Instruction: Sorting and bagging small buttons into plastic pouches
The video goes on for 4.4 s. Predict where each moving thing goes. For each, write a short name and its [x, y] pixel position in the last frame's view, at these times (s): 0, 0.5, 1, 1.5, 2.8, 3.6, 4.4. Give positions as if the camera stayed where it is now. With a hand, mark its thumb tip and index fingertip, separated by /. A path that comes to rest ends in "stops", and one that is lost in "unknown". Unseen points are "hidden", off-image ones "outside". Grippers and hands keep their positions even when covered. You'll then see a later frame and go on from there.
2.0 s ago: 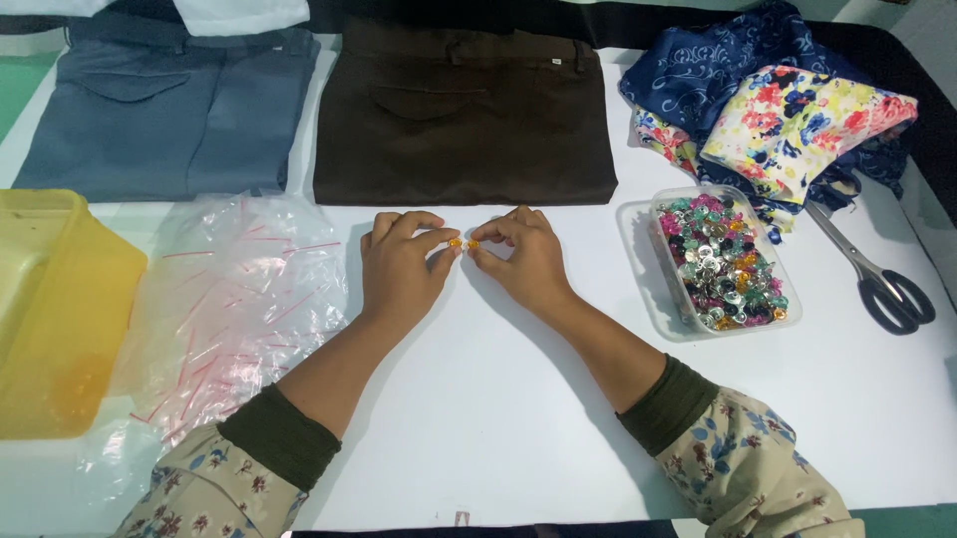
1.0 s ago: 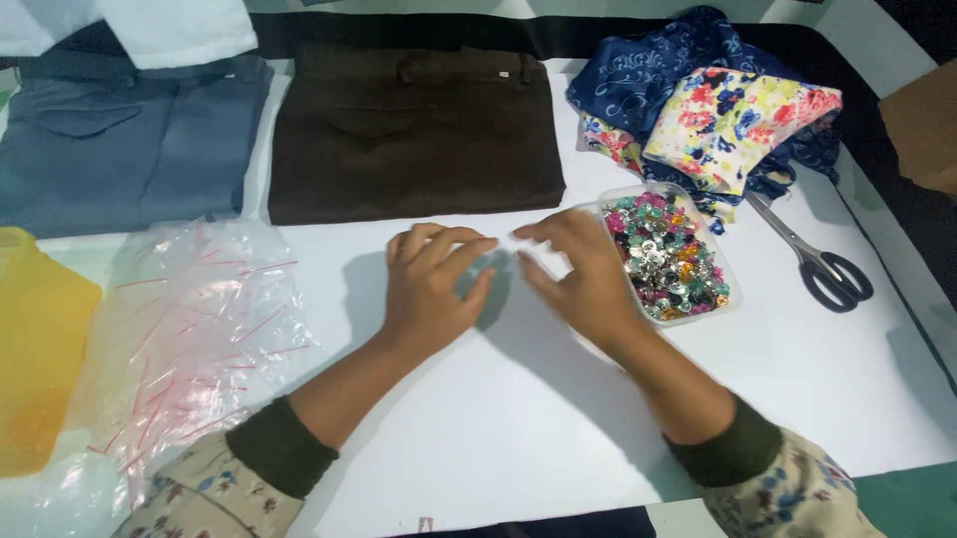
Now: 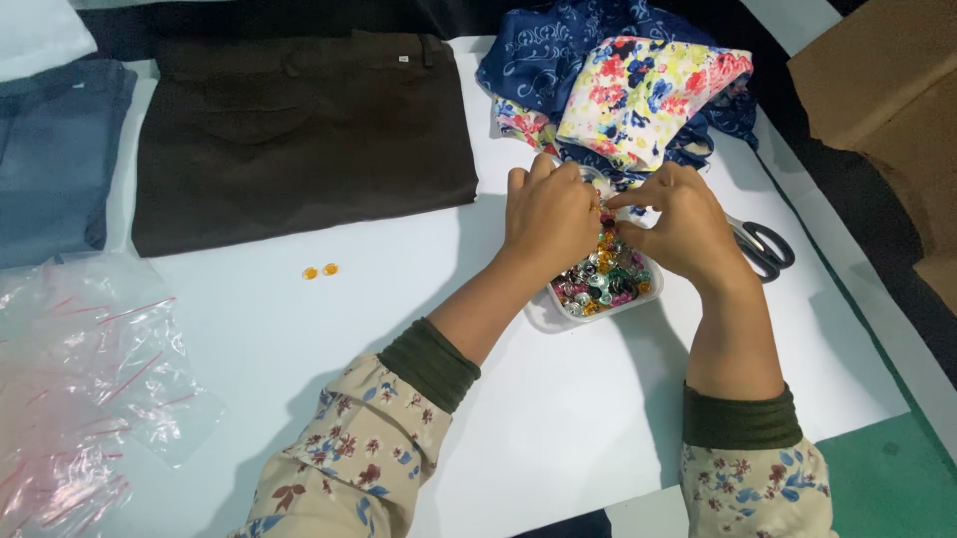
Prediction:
small orange button: hidden hidden hidden [359, 267] [310, 291] hidden [306, 291]
left hand: [589, 213]/[588, 211] [594, 218]/[593, 210] [591, 201]/[581, 190] [360, 272]/[349, 267] [305, 298]/[303, 290] [392, 294]/[396, 257] [592, 247]/[604, 237]
right hand: [619, 228]/[611, 204] [616, 224]/[613, 210] [617, 192]/[618, 180] [392, 296]/[388, 308] [336, 292]/[325, 289] [406, 278]/[395, 276] [618, 246]/[612, 228]

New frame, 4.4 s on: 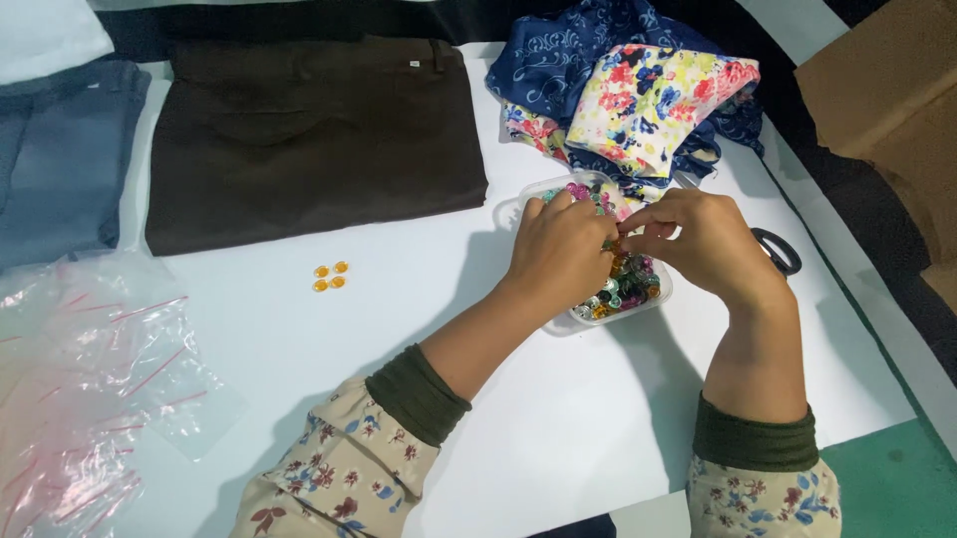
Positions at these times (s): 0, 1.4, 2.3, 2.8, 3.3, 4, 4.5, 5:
left hand: [601, 247]/[613, 237] [539, 264]/[539, 249] [311, 319]/[311, 298] [307, 314]/[305, 295] [386, 322]/[392, 312] [551, 276]/[544, 274] [543, 269]/[544, 261] [598, 274]/[602, 263]
right hand: [626, 246]/[621, 229] [571, 199]/[579, 196] [346, 300]/[341, 301] [349, 304]/[349, 304] [476, 264]/[470, 261] [586, 260]/[582, 240] [603, 235]/[600, 223] [623, 268]/[623, 256]

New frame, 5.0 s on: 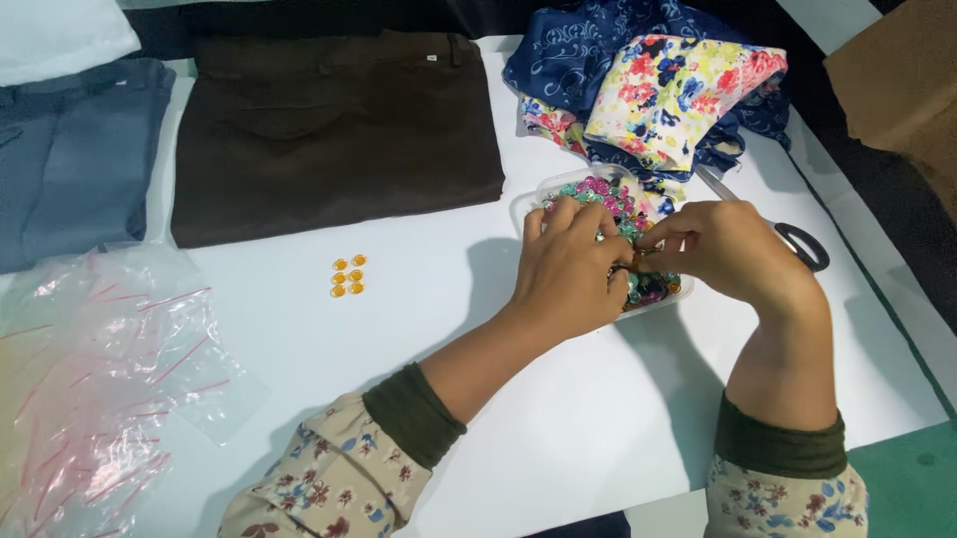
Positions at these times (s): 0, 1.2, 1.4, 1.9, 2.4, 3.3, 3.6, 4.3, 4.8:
small orange button: hidden hidden hidden [373, 273] [341, 311] [333, 307] [333, 307] [333, 307] hidden
small orange button: hidden hidden [636, 223] [461, 264] [362, 304] stops
small clear zip pouch: hidden hidden hidden hidden hidden [179, 400] [179, 400] [181, 360] [196, 317]
left hand: [622, 271]/[626, 259] [626, 263]/[629, 260] [633, 246]/[633, 246] [370, 281]/[362, 277] [333, 315]/[333, 307] [225, 298]/[209, 274] [169, 394]/[187, 338] [189, 335]/[169, 324] [231, 282]/[242, 280]
right hand: [647, 265]/[648, 253] [652, 247]/[643, 240] [662, 232]/[644, 225] [464, 277]/[468, 275] [367, 309]/[373, 300] [294, 392]/[280, 374] [202, 407]/[193, 355] [217, 374]/[217, 369] [234, 329]/[237, 328]

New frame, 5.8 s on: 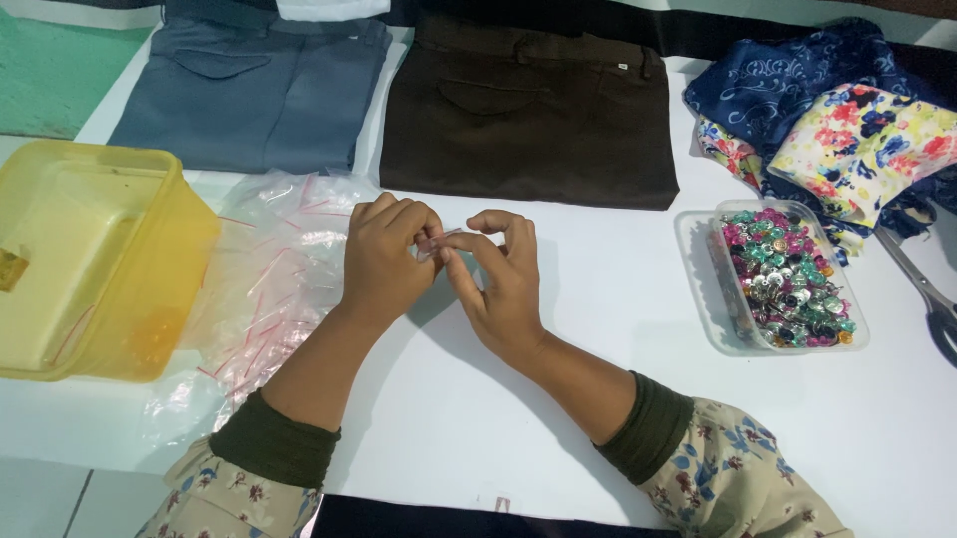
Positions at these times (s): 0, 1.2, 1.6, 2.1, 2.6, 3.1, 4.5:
small clear zip pouch: [435, 254] [459, 261] [459, 259] [459, 258] [461, 257] [461, 253] [453, 249]
left hand: [443, 236]/[434, 243] [459, 259]/[475, 235] [481, 277]/[472, 219] [479, 275]/[474, 225] [478, 273]/[476, 230] [478, 266]/[479, 220] [481, 261]/[478, 217]
right hand: [451, 252]/[447, 251] [462, 251]/[472, 260] [465, 264]/[470, 245] [480, 256]/[472, 239] [472, 255]/[477, 241] [491, 249]/[487, 220] [502, 230]/[503, 215]

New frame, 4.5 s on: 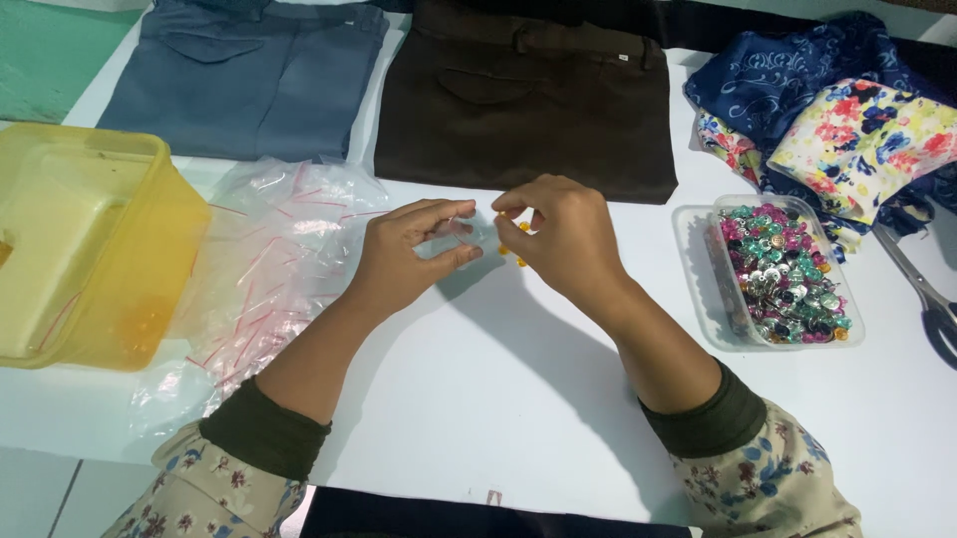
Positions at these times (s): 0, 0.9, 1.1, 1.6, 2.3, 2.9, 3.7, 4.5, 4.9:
left hand: [479, 252]/[476, 208] [478, 252]/[473, 208] [479, 251]/[476, 208] [479, 252]/[474, 202] [479, 250]/[474, 203] [465, 231]/[454, 177] [473, 242]/[459, 180] [472, 238]/[456, 170] [475, 238]/[459, 169]
right hand: [500, 221]/[501, 206] [506, 251]/[500, 244] [504, 251]/[499, 246] [491, 210]/[489, 201] [504, 232]/[503, 224] [494, 203]/[495, 194] [506, 226]/[501, 215] [469, 216]/[465, 204] [499, 183]/[497, 183]

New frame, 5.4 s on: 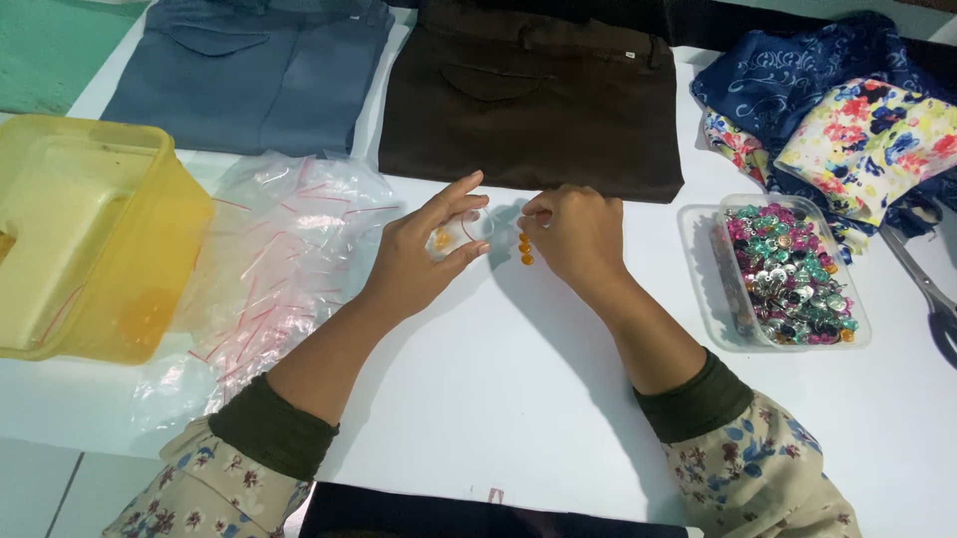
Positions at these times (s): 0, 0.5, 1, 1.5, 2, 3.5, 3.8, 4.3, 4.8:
left hand: [486, 249]/[478, 176] [483, 251]/[478, 179] [482, 243]/[470, 170] [482, 247]/[470, 172] [482, 245]/[469, 170] [459, 211]/[436, 150] [470, 227]/[445, 155] [479, 238]/[459, 162] [480, 239]/[462, 164]
right hand: [530, 221]/[529, 217] [531, 216]/[529, 212] [475, 213]/[475, 206] [516, 244]/[521, 237] [505, 197]/[506, 186] [530, 248]/[524, 239] [527, 252]/[519, 237] [533, 251]/[528, 243] [478, 209]/[480, 196]

